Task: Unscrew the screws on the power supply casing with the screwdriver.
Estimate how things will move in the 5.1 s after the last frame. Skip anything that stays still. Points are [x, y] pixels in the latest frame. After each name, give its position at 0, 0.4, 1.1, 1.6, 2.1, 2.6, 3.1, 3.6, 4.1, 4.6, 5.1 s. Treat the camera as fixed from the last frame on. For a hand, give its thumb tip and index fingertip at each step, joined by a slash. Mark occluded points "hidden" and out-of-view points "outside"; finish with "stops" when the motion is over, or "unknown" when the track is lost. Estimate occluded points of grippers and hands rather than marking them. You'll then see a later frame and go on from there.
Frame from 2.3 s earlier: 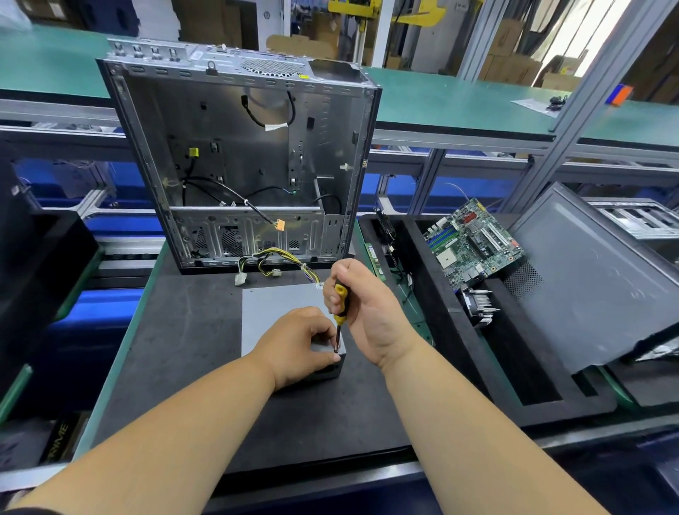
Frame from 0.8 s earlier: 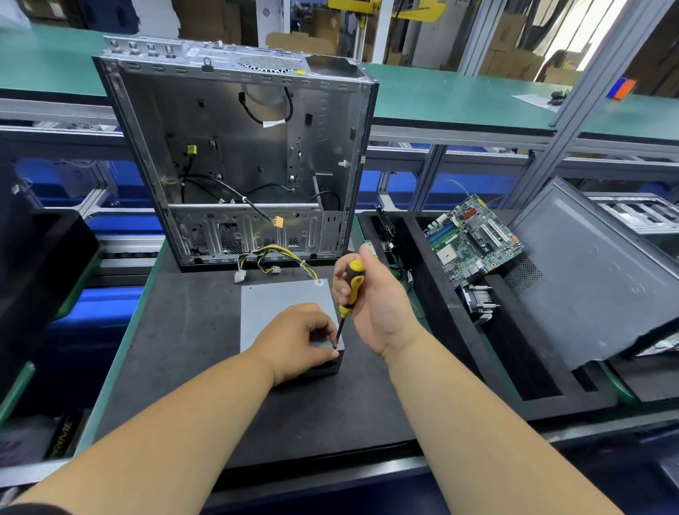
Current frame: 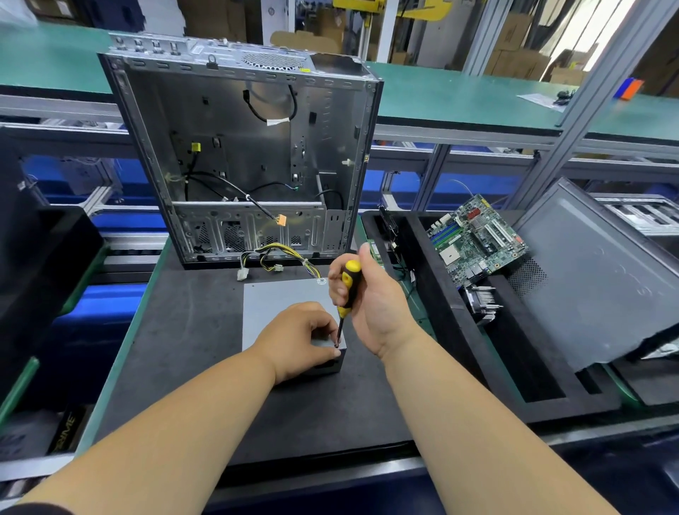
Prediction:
right hand: [356, 243]/[335, 275] [351, 253]/[343, 273] [349, 261]/[343, 274] [355, 253]/[345, 273] [361, 249]/[336, 275] [349, 255]/[334, 275] [354, 261]/[351, 276] [357, 250]/[341, 273] [359, 259]/[344, 269] [360, 260]/[360, 275] [363, 252]/[338, 277]

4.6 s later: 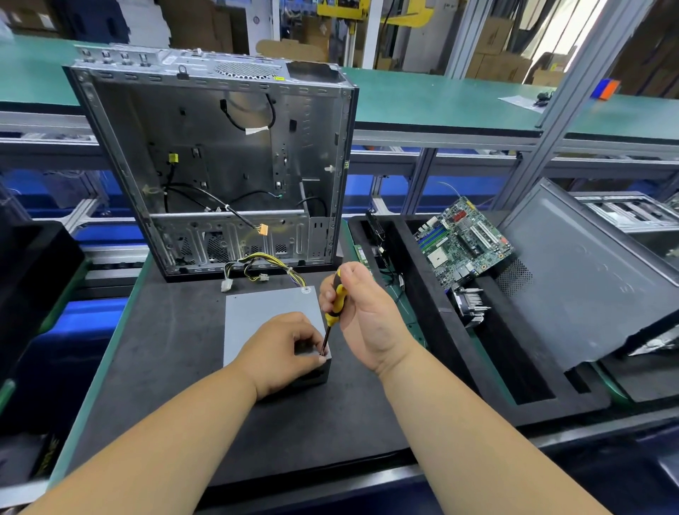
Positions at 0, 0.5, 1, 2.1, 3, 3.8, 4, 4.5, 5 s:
yellow and black screwdriver: [333, 313] [329, 310] [327, 309] [379, 276] [513, 289] [297, 300] [267, 315] [244, 334] [212, 336]
small casing screw: [323, 354] [322, 354] [321, 353] [332, 307] hidden hidden hidden hidden hidden
left hand: [324, 360]/[321, 356] [324, 363]/[322, 351] [324, 361]/[320, 352] [329, 313]/[331, 311] [458, 340]/[472, 326] [246, 383]/[232, 354] [230, 390]/[224, 360] [229, 382]/[230, 366] [231, 378]/[219, 372]
right hand: [340, 268]/[339, 284] [342, 260]/[317, 287] [331, 262]/[317, 284] [386, 246]/[390, 269] [530, 268]/[528, 282] [303, 271]/[316, 292] [268, 285]/[287, 305] [244, 304]/[266, 321] [205, 326]/[203, 301]

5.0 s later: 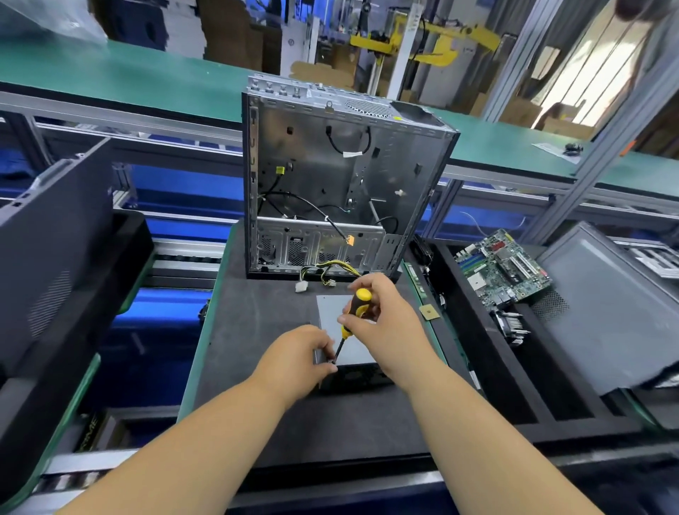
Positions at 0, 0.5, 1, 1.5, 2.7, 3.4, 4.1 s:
right hand: [340, 317]/[348, 295] [359, 288]/[348, 302] [355, 289]/[346, 301] [350, 297]/[348, 301] [348, 279]/[340, 297] [359, 272]/[339, 296] [357, 286]/[346, 303]

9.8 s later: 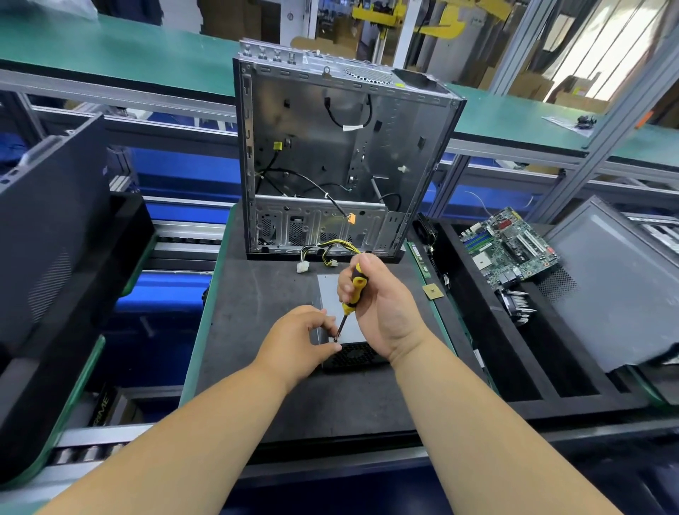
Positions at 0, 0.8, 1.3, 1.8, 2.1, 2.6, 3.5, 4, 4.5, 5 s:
right hand: [358, 257]/[355, 274] [355, 259]/[356, 276] [364, 247]/[339, 272] [359, 255]/[339, 271] [372, 246]/[346, 268] [371, 248]/[344, 276] [364, 247]/[330, 271] [357, 256]/[344, 270] [359, 254]/[355, 270] [370, 240]/[342, 274]

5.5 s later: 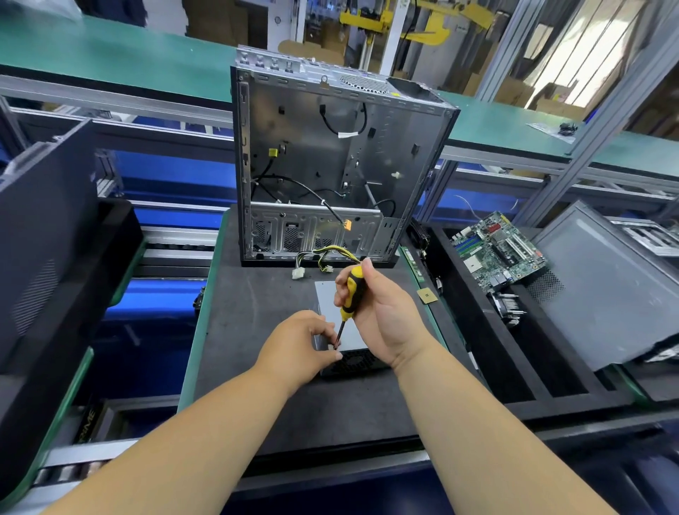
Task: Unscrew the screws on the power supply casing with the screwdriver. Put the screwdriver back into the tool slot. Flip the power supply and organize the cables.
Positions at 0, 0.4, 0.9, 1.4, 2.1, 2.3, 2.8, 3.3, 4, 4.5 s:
yellow and black screwdriver: [348, 306] [353, 306] [376, 297] [455, 276] [535, 309] [523, 321] [510, 337] stops
small casing screw: [335, 348] [339, 344] [341, 335] hidden hidden hidden hidden hidden hidden hidden
left hand: [342, 357]/[338, 352] [342, 352]/[338, 352] [345, 339]/[342, 341] [402, 301]/[410, 296] [504, 330]/[509, 321] [504, 324]/[508, 319] [494, 320]/[502, 316] [496, 319]/[504, 316] [401, 284]/[410, 272] [326, 293]/[300, 313]
right hand: [361, 260]/[338, 282] [364, 259]/[340, 278] [382, 269]/[376, 275] [484, 269]/[478, 278] [536, 326]/[534, 316] [528, 338]/[525, 330] [514, 352]/[518, 342] [510, 346]/[519, 341] [429, 295]/[430, 313] [379, 291]/[376, 311]

